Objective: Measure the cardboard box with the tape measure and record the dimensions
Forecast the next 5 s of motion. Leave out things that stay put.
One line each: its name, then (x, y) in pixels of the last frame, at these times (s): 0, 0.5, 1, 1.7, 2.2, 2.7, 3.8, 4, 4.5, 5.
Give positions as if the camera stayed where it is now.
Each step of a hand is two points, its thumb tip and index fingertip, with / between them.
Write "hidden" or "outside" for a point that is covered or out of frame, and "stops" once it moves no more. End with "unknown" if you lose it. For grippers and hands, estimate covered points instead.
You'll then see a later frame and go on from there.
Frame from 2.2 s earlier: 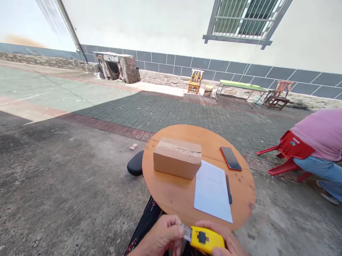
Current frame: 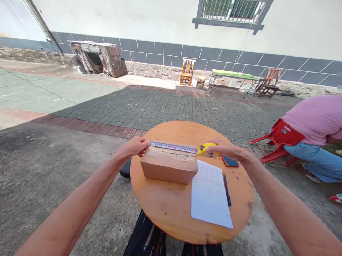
yellow tape measure: (207, 149) (213, 156) (167, 225) (165, 225) (178, 212) (189, 201) (174, 188) (176, 181) (175, 186) (175, 187)
brown cardboard box: (169, 164) (169, 164) (169, 164) (169, 164) (171, 160) (172, 149) stops
left hand: (152, 145)/(147, 148) (150, 127)/(146, 132) (177, 140)/(171, 143) (174, 141)/(170, 147) (172, 161)/(176, 155) (179, 135)/(178, 132) (170, 148)/(174, 147) (170, 144)/(174, 142) stops

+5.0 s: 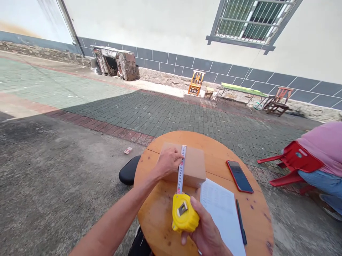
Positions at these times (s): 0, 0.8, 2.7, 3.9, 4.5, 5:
yellow tape measure: (185, 213) (185, 254) (184, 155) (179, 155) stops
black pen: (241, 222) (241, 222) (241, 222) (240, 214) (262, 248) outside
left hand: (180, 159)/(185, 159) (168, 151)/(165, 140) unknown
right hand: (190, 197)/(176, 201) outside/(171, 226) (183, 164)/(180, 148) (243, 224)/(241, 222) (267, 246)/(253, 232) outside

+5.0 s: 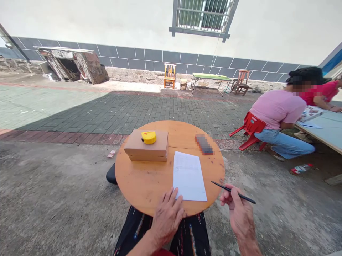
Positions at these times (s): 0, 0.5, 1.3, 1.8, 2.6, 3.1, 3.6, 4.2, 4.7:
black pen: (234, 193) (226, 194) (215, 181) (214, 179) (209, 179) (199, 183) (201, 181) (199, 171) (196, 172)
left hand: (182, 209)/(183, 197) (181, 207)/(182, 197) (179, 205)/(180, 189) (179, 204)/(179, 189) (173, 186)/(177, 183) (175, 177)/(177, 178) (175, 177)/(177, 176) (174, 177)/(177, 176) (175, 177)/(177, 172)
right hand: (232, 188)/(226, 187) (223, 190)/(220, 190) (211, 177)/(209, 174) (211, 177)/(209, 174) (208, 175)/(202, 174) (192, 179)/(189, 179) (192, 177)/(190, 178) (191, 169)/(189, 168) (187, 170)/(185, 170)

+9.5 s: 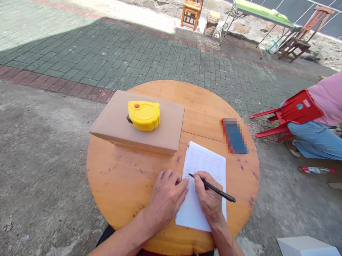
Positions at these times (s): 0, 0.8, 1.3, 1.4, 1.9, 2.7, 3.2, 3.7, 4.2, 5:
black pen: (212, 188) (215, 188) (213, 188) (214, 187) (216, 188) (214, 188) (218, 191) (223, 189) (216, 188) (216, 188)
left hand: (185, 186)/(188, 184) (185, 186)/(188, 183) (185, 185)/(189, 182) (185, 186)/(189, 183) (185, 186)/(189, 183) (185, 186)/(188, 183) (185, 188)/(190, 185) (184, 190)/(189, 188) (184, 190)/(189, 188) (184, 220)/(190, 198)
right hand: (198, 175)/(193, 180) (199, 176)/(195, 180) (198, 176)/(194, 180) (198, 176)/(194, 179) (201, 176)/(197, 179) (199, 176)/(196, 181) (209, 177)/(207, 167) (227, 185)/(218, 169) (226, 219)/(226, 204) (225, 223)/(230, 206)

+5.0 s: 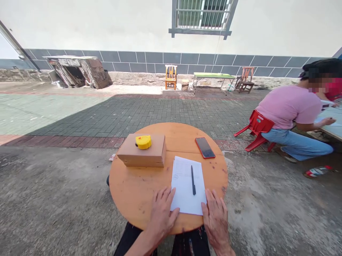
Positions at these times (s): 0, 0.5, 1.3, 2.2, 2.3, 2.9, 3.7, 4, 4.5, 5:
yellow tape measure: (144, 142) (144, 142) (144, 142) (150, 136) (157, 128) (173, 143) stops
brown cardboard box: (142, 151) (142, 151) (142, 151) (142, 151) (142, 151) (142, 151) (138, 163) (138, 164) (135, 164) (135, 164)
left hand: (174, 208)/(175, 190) (176, 209)/(177, 192) (175, 210)/(176, 197) (135, 197)/(134, 185) (135, 197)/(134, 184) (134, 193)/(132, 182) (102, 180)/(113, 172) (112, 178)/(117, 173) (119, 201)/(108, 191) (122, 183)/(109, 175)
right hand: (203, 205)/(204, 191) (206, 199)/(206, 187) (201, 190)/(202, 184) (144, 140)/(146, 130) (151, 134)/(155, 124) (170, 144)/(172, 138) (159, 172)/(161, 160) (158, 176)/(160, 165) (195, 182)/(195, 184) (163, 185)/(164, 172)

